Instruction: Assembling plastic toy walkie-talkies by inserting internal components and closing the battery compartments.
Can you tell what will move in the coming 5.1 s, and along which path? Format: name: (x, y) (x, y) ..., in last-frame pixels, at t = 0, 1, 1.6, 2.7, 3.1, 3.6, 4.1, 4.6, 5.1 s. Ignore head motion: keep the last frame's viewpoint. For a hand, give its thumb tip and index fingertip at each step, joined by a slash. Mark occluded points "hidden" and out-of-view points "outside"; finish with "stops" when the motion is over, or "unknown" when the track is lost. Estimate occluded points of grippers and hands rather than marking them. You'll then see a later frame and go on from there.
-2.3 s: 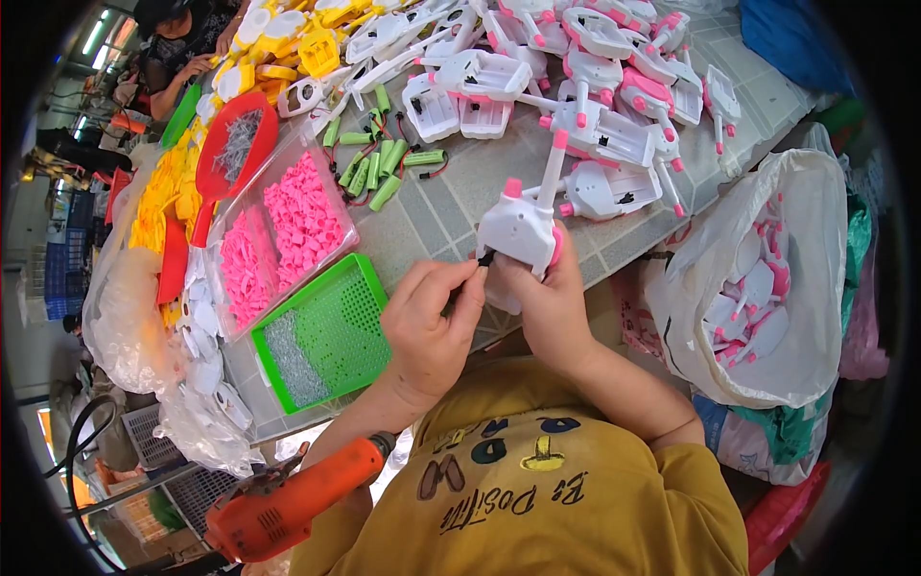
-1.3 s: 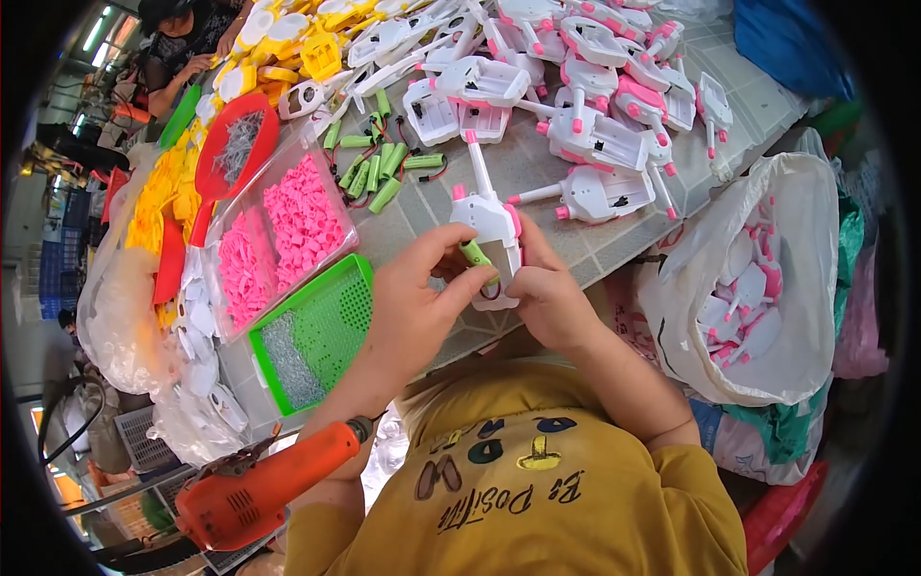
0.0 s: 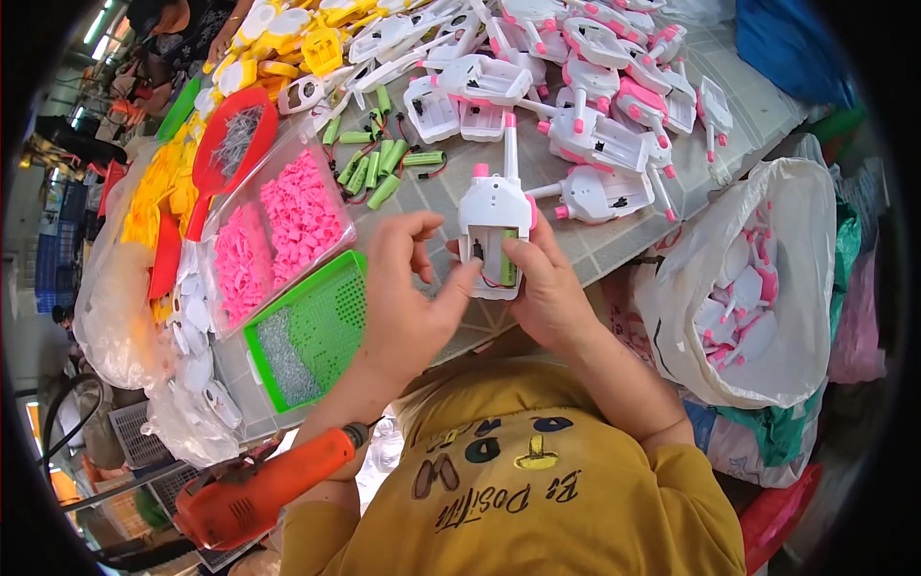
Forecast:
white and pink toy walkie-talkie: (495, 235) (488, 269) (494, 272) (471, 256) (475, 230) (479, 236) (441, 214) (448, 213) (435, 227)
green battery with wire: (508, 256) hidden hidden (490, 274) (492, 246) (493, 257) (439, 247) hidden hidden
white plastic battery cover: hidden hidden hidden hidden hidden hidden (398, 235) (434, 234) (417, 236)
left hand: (466, 267)/(438, 221) (446, 257)/(440, 244) (447, 262)/(445, 241) (268, 274)/(242, 255) (195, 346)/(190, 346) (222, 306)/(201, 310) (391, 284)/(374, 234) (421, 282)/(411, 232) (405, 276)/(394, 219)
right hand: (505, 240)/(497, 193) (496, 294)/(485, 225) (494, 293)/(499, 219) (471, 275)/(460, 206) (481, 256)/(462, 185) (495, 255)/(473, 180) (476, 187)/(435, 176) (449, 219)/(443, 179) (476, 257)/(498, 225)

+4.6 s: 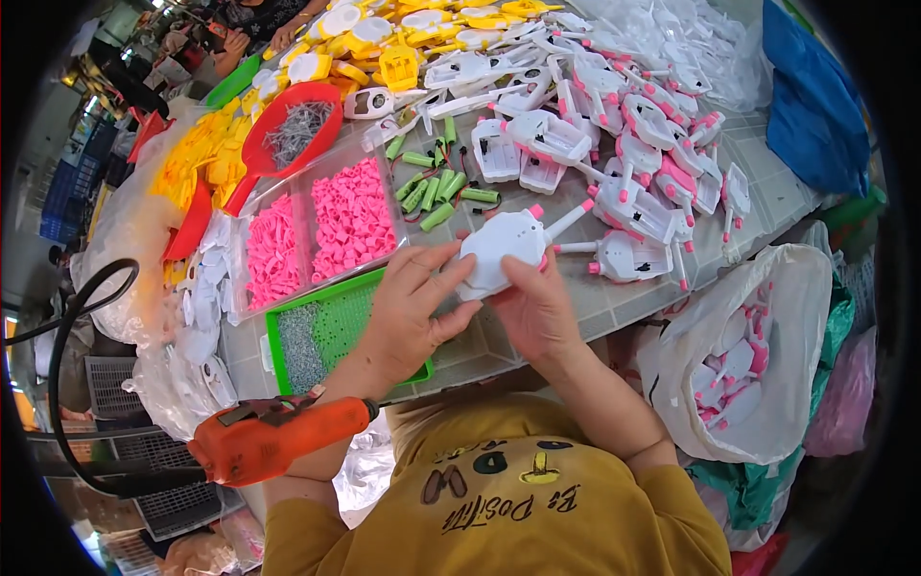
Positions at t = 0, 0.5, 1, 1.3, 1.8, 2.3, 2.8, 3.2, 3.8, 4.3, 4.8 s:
white and pink toy walkie-talkie: (504, 249) (489, 259) (482, 277) (471, 286) (472, 294) (472, 295) (468, 296) (474, 295) (477, 276) (540, 344) (762, 335)
white plastic battery cover: (488, 265) (471, 264) (463, 273) (451, 288) (452, 296) (453, 297) (451, 295) (460, 290) (461, 269) (526, 336) hidden
orange electric screwdriver: (273, 438) (273, 438) (273, 438) (248, 411) (296, 307) (316, 300) (303, 322) (343, 268) (277, 392) stops
left hand: (464, 306)/(470, 258) (449, 297)/(455, 244) (380, 281)/(379, 235) (327, 443)/(311, 347) (380, 297)/(354, 276) (398, 295)/(371, 271) (405, 308)/(367, 270) (426, 285)/(402, 267) (299, 324)/(361, 286) (508, 363)/(525, 314) (539, 333)/(553, 317)
right hand: (506, 255)/(502, 218) (516, 293)/(536, 269) (487, 304)/(472, 256) (472, 310)/(452, 278) (469, 321)/(457, 288) (469, 321)/(458, 290) (466, 322)/(458, 292) (469, 322)/(455, 289) (485, 296)/(486, 250) (530, 363)/(543, 314) (771, 351)/(796, 336)

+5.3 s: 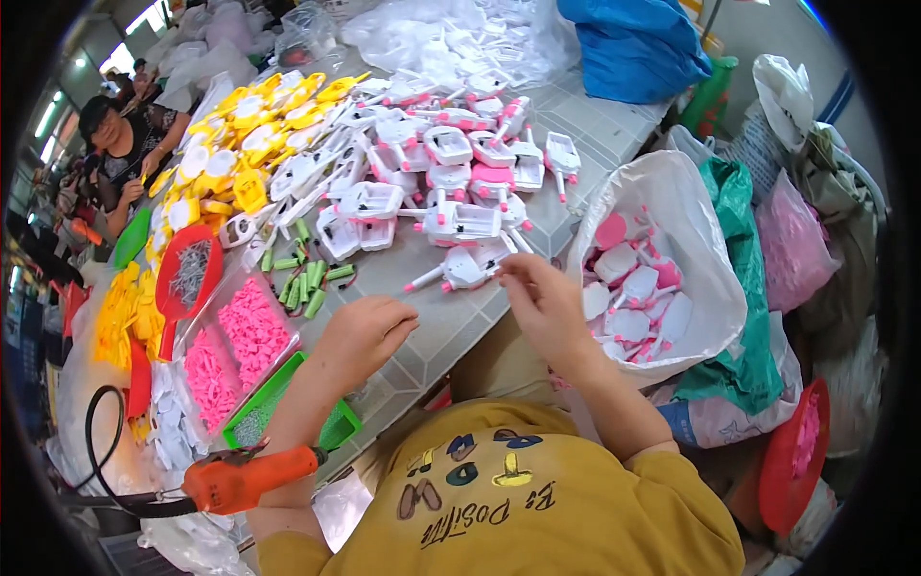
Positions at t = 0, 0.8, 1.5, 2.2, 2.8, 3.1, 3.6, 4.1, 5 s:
white and pink toy walkie-talkie: (475, 264) (430, 328) (411, 307) (413, 278) (413, 281) (415, 285) (411, 286) (413, 287) (418, 292)
left hand: (411, 325)/(407, 317) (373, 298)/(379, 287) (331, 304)/(326, 295) (343, 285)/(348, 275) (374, 316)/(375, 301) (377, 316)/(374, 302) (374, 314)/(369, 299) (365, 311)/(361, 303) (380, 324)/(376, 309)
right hand: (507, 279)/(507, 262) (434, 334)/(430, 280) (404, 322)/(402, 281) (405, 286)/(409, 247) (407, 297)/(405, 260) (409, 296)/(410, 261) (401, 296)/(407, 259) (404, 296)/(409, 260) (409, 300)/(408, 272)

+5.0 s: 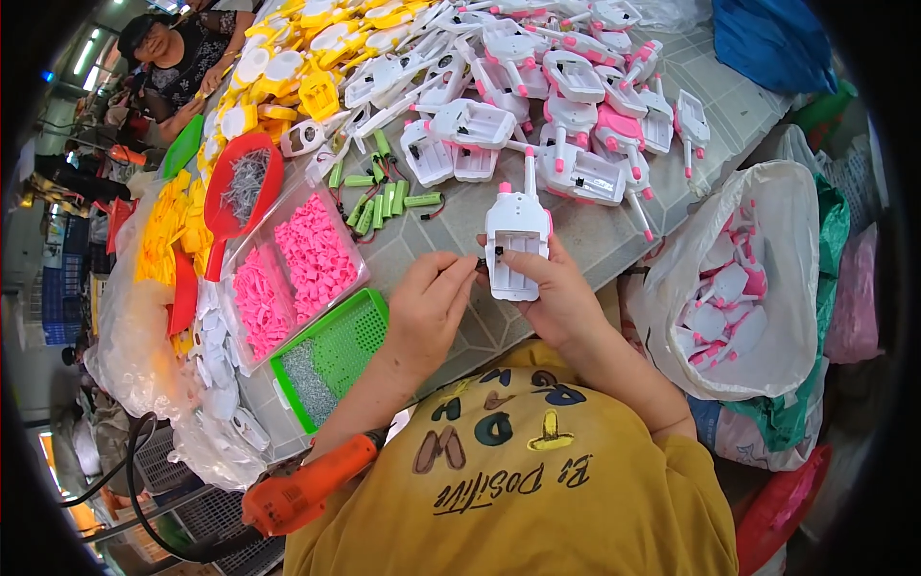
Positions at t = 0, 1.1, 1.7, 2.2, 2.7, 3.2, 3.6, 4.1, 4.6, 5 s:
white and pink toy walkie-talkie: (517, 245) (512, 246) (525, 234) (538, 228) (507, 244) (506, 248) (514, 238) (514, 246) (494, 263) (482, 254)
green battery with wire: hidden hidden hidden (463, 298) (501, 259) (516, 272) (526, 258) (515, 262) (505, 266) (497, 268)
left hand: (468, 278)/(467, 261) (475, 275)/(470, 266) (482, 274)/(483, 259) (478, 308)/(471, 266) (508, 276)/(496, 245) (508, 268)/(494, 252) (476, 256)/(453, 224) (474, 254)/(454, 216) (449, 254)/(449, 233) (309, 261)/(291, 243)
right hand: (506, 254)/(506, 217) (499, 269)/(515, 235) (506, 260)/(522, 217) (512, 255)/(535, 201) (528, 247)/(506, 212) (528, 247)/(503, 215) (518, 257)/(508, 209) (512, 280)/(509, 224) (502, 285)/(497, 230) (486, 277)/(476, 215)

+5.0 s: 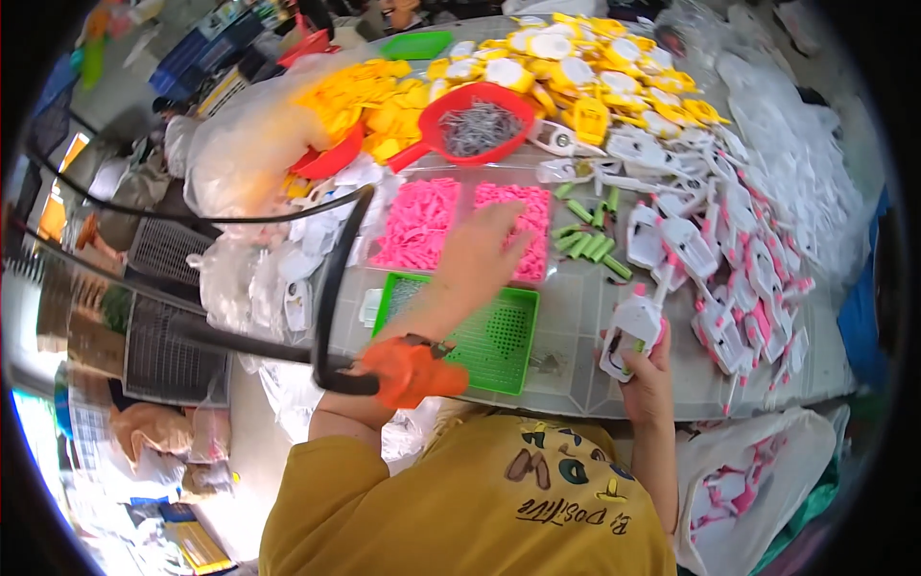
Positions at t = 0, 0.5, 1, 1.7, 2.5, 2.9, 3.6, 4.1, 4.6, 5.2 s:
white and pink toy walkie-talkie: (632, 337) (660, 335) (642, 324) (647, 319) (657, 325) (649, 328) (594, 341) (592, 340) (584, 339) (581, 339)
green battery with wire: (633, 354) (662, 353) (643, 342) hidden hidden hidden hidden hidden hidden hidden
white plastic battery cover: hidden hidden (466, 210) (631, 332) (642, 337) (634, 340) (579, 350) (575, 343) (567, 335) (565, 335)
orange electric screwdriver: (409, 373) (409, 373) (409, 373) (409, 373) (409, 373) (409, 373) (434, 290) (427, 279) (433, 289) (475, 302)
left hand: (519, 236)/(514, 210) (356, 241)/(349, 227) (440, 228)/(438, 195) (620, 339)/(638, 307) (613, 367)/(646, 319) (527, 304)/(551, 276) (488, 319)/(483, 264) (494, 295)/(486, 271) (498, 297)/(489, 282) (548, 318)/(543, 288)
right hand: (625, 355)/(645, 307) (655, 351)/(674, 302) (640, 342)/(657, 290) (645, 325)/(662, 294) (642, 337)/(668, 299) (648, 335)/(660, 295) (592, 345)/(636, 336) (585, 366)/(602, 317) (565, 359)/(573, 320) (563, 356)/(575, 320)

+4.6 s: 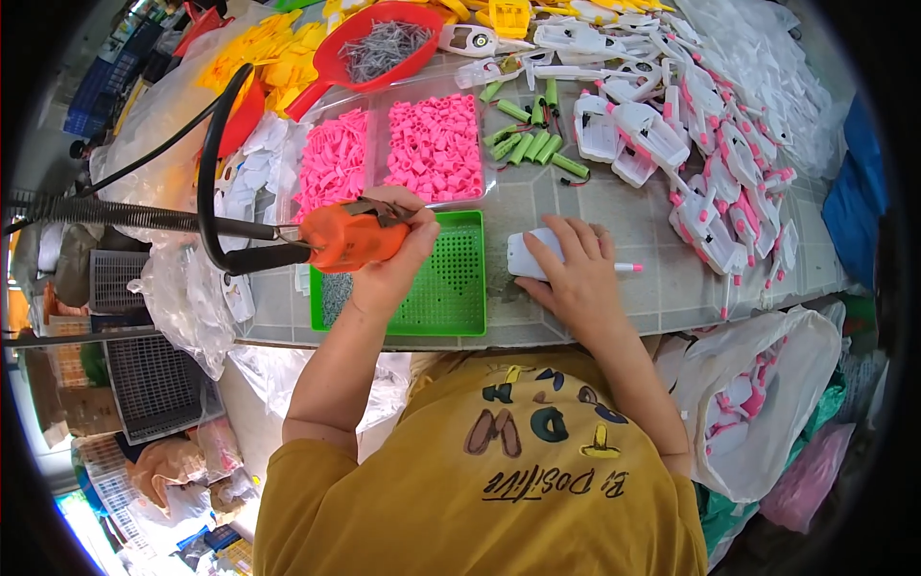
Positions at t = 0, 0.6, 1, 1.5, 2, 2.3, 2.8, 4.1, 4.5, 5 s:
white and pink toy walkie-talkie: (548, 255) (545, 256) (545, 259) (552, 247) (593, 271) (694, 295) hidden hidden hidden hidden
white and pink toy walkie-talkie: (649, 134) (649, 134) (649, 134) (649, 134) (649, 134) (649, 134) (651, 134) (630, 257) (627, 263) (606, 264)
green battery with wire: (570, 166) (570, 166) (570, 166) (570, 166) (570, 166) (570, 166) hidden hidden (561, 200) (543, 253)
white plastic battery cover: (527, 253) (525, 254) (523, 257) (534, 242) (586, 259) (694, 277) hidden hidden hidden hidden
orange electric screwdriver: (354, 236) (403, 239) (441, 209) (405, 271) (390, 485) stops
left hand: (432, 227)/(416, 211) (494, 241)/(478, 204) (512, 232)/(500, 210) (472, 275)/(480, 291) (563, 277)/(581, 238) (612, 294)/(632, 231) (649, 183)/(667, 156) (557, 185)/(573, 170) (576, 209)/(578, 198) (577, 230)/(580, 227)
right hand: (530, 282)/(531, 236) (528, 279)/(533, 235) (527, 282)/(531, 237) (545, 274)/(545, 226) (576, 297)/(594, 237) (685, 317)/(724, 282) (762, 362)/(789, 349) (625, 267)/(631, 230) (628, 265)/(625, 236) (605, 268)/(605, 239)

